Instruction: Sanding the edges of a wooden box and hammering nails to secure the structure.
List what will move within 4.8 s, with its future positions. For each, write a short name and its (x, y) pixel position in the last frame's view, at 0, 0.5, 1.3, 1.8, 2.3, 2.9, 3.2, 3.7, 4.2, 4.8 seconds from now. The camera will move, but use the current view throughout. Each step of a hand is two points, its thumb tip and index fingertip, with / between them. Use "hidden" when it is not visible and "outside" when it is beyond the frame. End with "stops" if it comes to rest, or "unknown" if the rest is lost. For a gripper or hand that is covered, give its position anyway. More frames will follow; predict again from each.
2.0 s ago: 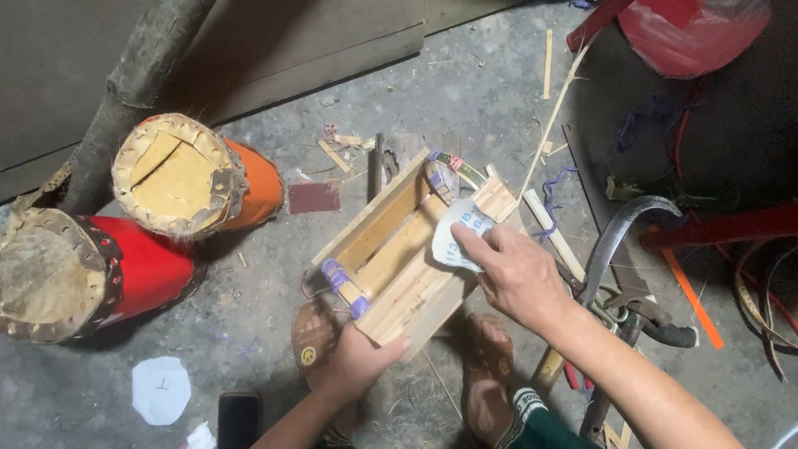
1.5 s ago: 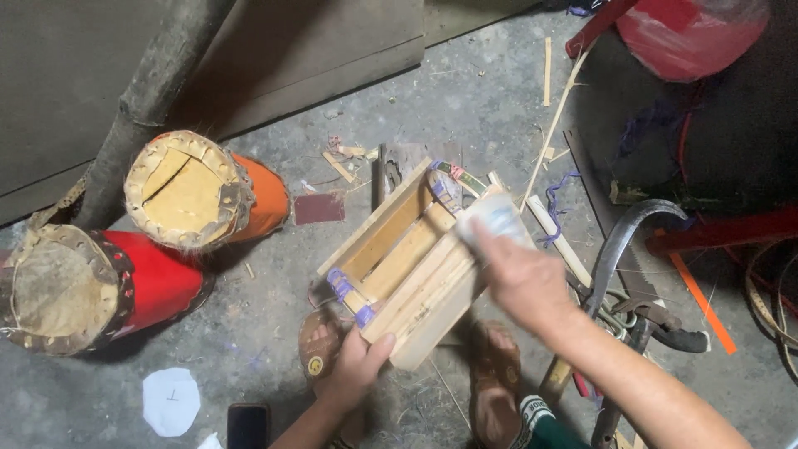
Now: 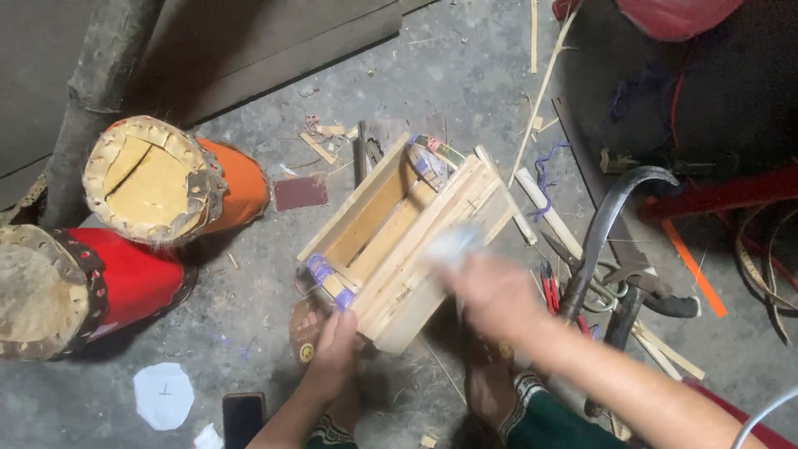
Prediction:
white-backed sandpaper piece: (451, 247) (511, 203) (411, 264) (380, 309) (487, 186) (410, 289) (478, 221) (444, 260) (477, 242) (402, 324)
left hand: (349, 308)/(367, 311) (356, 316)/(362, 307) (394, 335)/(392, 306) (400, 340)/(398, 311) (398, 341)/(394, 310) (391, 336)/(387, 292) (383, 328)/(388, 293) (363, 319)/(377, 296) (382, 329)/(381, 292) (331, 334)/(326, 322)
right hand: (471, 271)/(428, 257) (515, 243)/(483, 209) (434, 275)/(391, 281) (409, 307)/(384, 313) (467, 212)/(456, 222) (433, 304)/(407, 299) (482, 235)/(468, 222) (453, 279)/(431, 268) (458, 272)/(457, 241) (427, 349)/(401, 346)

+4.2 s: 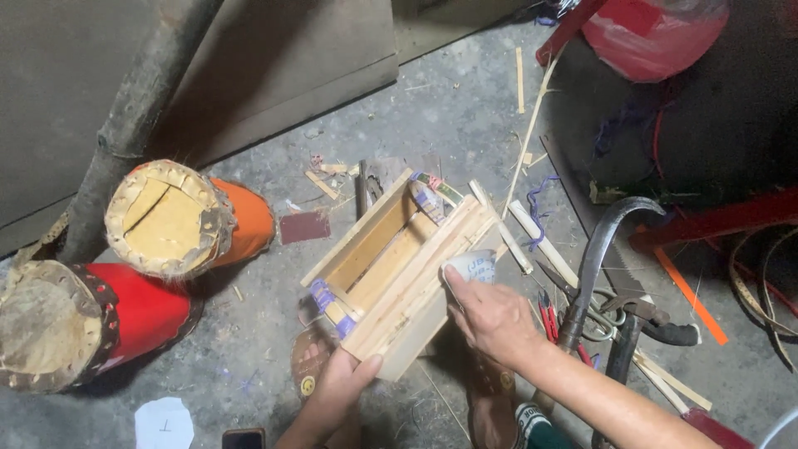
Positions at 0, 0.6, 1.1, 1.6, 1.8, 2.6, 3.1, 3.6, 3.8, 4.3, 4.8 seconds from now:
white-backed sandpaper piece: (471, 271) (400, 352) (397, 363) (424, 233) (367, 309) (384, 307) (397, 332) (483, 235) (396, 335) (415, 296) (396, 312)
left hand: (382, 358)/(381, 321) (333, 363)/(328, 352) (379, 397)/(367, 413) (387, 375)/(372, 346) (399, 357)/(395, 329) (395, 358)/(388, 330) (394, 355)/(386, 326) (395, 362)/(387, 318) (392, 364)/(386, 322) (390, 360)/(387, 323) (407, 382)/(390, 368)
right hand: (454, 301)/(451, 270) (425, 376)/(400, 373) (403, 399)/(388, 382) (429, 266)/(433, 238) (382, 323)/(378, 299) (414, 324)/(383, 305) (426, 316)/(408, 304) (493, 249)/(475, 229) (415, 331)/(402, 325) (450, 303)/(428, 285) (421, 322)/(407, 308)

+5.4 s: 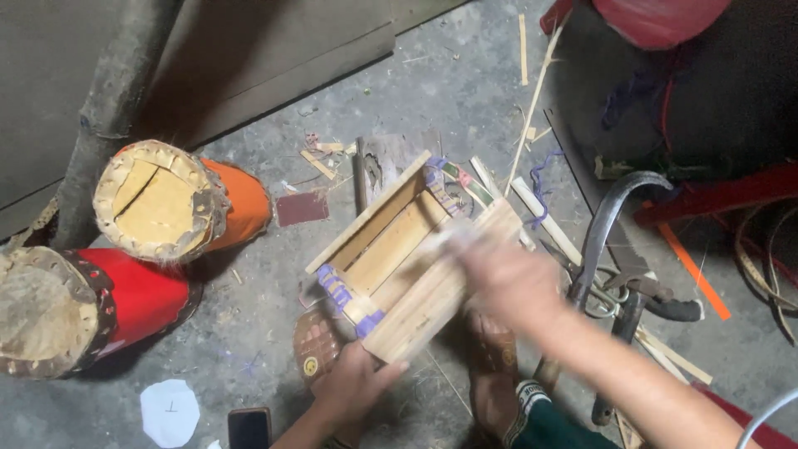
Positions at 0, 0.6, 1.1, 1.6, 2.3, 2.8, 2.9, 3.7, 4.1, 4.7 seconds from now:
white-backed sandpaper piece: (451, 239) (530, 184) (487, 213) (491, 219) (496, 211) (527, 191) (523, 190) (530, 196) (531, 199) (532, 191)
left hand: (407, 362)/(386, 352) (404, 359)/(392, 338) (400, 360)/(392, 319) (402, 363)/(395, 336) (360, 340)/(359, 311) (377, 348)/(381, 319) (382, 352)/(381, 314) (405, 380)/(391, 313) (411, 377)/(379, 328) (397, 361)/(387, 343)
right hand: (456, 260)/(436, 251) (529, 212)/(522, 190) (503, 219)/(488, 204) (503, 235)/(498, 209) (507, 237)/(502, 209) (531, 220)/(528, 193) (527, 218)/(523, 191) (525, 214)/(514, 210) (526, 217)/(520, 225) (540, 217)/(527, 211)

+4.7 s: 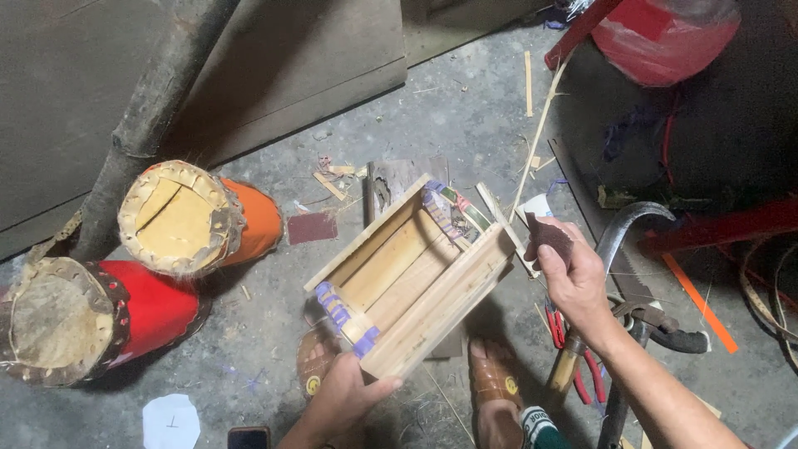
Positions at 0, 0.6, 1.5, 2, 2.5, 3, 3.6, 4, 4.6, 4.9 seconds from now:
white-backed sandpaper piece: (536, 222) (531, 231) (520, 235) (518, 253) (516, 274) (414, 338) (467, 270) (481, 262) (530, 218) (550, 222)
left hand: (401, 384)/(392, 366) (400, 384)/(393, 334) (400, 384)/(395, 333) (407, 388)/(395, 342) (409, 389)/(396, 344) (411, 383)/(408, 347) (409, 380)/(404, 375) (403, 380)/(394, 351) (404, 389)/(393, 334) (344, 375)/(345, 344)
right hand: (544, 247)/(532, 240) (535, 258)/(528, 232) (525, 273)/(515, 259) (620, 355)/(602, 377) (542, 317)/(536, 321) (455, 361)/(415, 332) (488, 295)/(455, 276) (493, 286)/(478, 258) (544, 241)/(534, 217) (551, 235)/(531, 223)

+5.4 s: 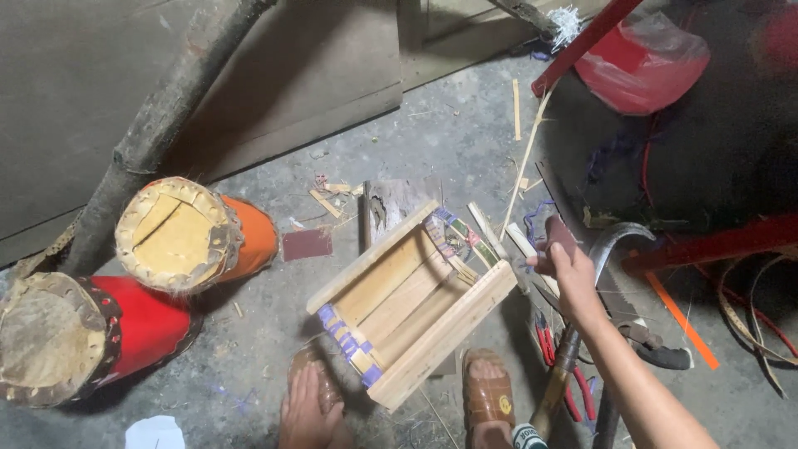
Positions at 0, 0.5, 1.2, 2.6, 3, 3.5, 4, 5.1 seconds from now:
curved wooden slat box frame: (411, 303) (411, 303) (401, 308) (405, 298) (405, 298) (405, 296) (399, 297) (397, 292)
white-backed sandpaper piece: (557, 236) (530, 254) (535, 241) (387, 387) (401, 370) (401, 367) (437, 315) (510, 271)
left hand: (342, 403)/(313, 364) (343, 404)/(317, 362) (371, 377)/(343, 350) (406, 395)/(398, 367) (407, 397)/(397, 374) (411, 391)/(394, 375) (405, 390)/(385, 374) (381, 373)/(385, 364)
right hand: (554, 242)/(541, 244) (533, 269)/(525, 271) (532, 250)/(525, 222) (419, 395)/(387, 374) (445, 368)/(422, 344) (437, 370)/(404, 358) (470, 335)/(439, 310) (523, 311)/(505, 280)

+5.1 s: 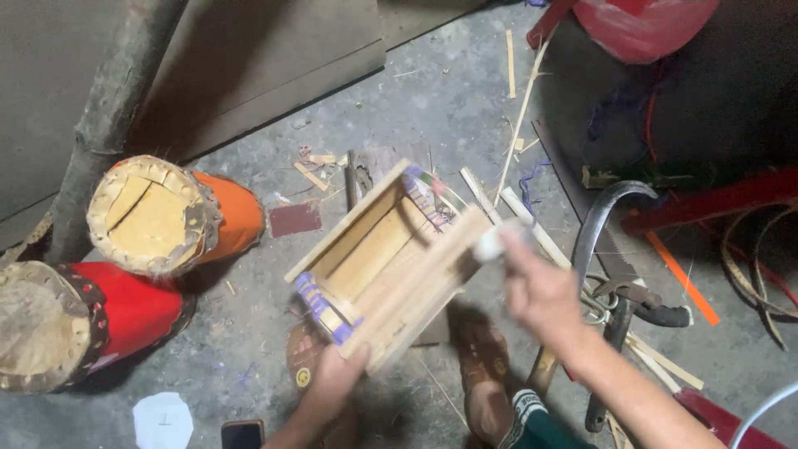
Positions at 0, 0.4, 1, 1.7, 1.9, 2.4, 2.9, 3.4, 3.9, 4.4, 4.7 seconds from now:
white-backed sandpaper piece: (499, 241) (458, 237) (375, 347) (460, 211) (388, 311) (444, 219) (515, 183) (383, 361) (412, 290) (462, 232) (393, 293)
left hand: (369, 347)/(375, 338) (354, 343)/(372, 322) (347, 340)/(367, 331) (348, 343)/(365, 357) (342, 343)/(356, 344) (346, 339)/(368, 326) (371, 357)/(385, 337) (394, 376)/(383, 342) (395, 382)/(394, 349) (396, 386)/(392, 353) (396, 385)/(382, 356)
right hand: (512, 281)/(492, 250) (477, 257)/(450, 236) (407, 332)/(409, 334) (467, 221)/(474, 240) (426, 307)/(424, 306) (461, 251)/(462, 261) (512, 212)/(513, 211) (409, 358)/(383, 352) (442, 300)/(403, 281) (495, 253)/(461, 221) (415, 281)/(395, 277)

